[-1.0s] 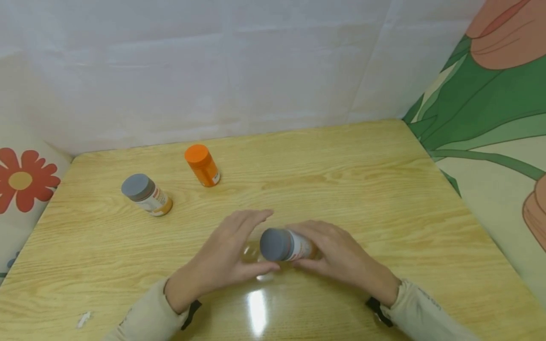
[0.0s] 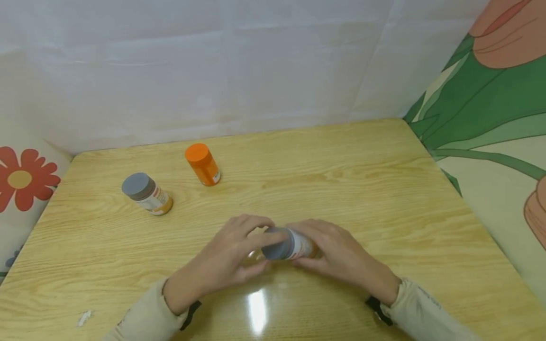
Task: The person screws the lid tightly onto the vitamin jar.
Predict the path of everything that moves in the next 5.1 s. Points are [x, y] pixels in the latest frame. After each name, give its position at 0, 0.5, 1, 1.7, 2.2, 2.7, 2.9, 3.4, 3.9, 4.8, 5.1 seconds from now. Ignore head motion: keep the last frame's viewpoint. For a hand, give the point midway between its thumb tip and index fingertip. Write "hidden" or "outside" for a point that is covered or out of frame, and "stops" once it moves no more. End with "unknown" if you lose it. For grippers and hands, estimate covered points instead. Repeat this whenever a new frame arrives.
left hand: [280, 254] [282, 249] [283, 249] [281, 260] [282, 249] [284, 254] [283, 256] [283, 242] [285, 248] [283, 256] [284, 249]

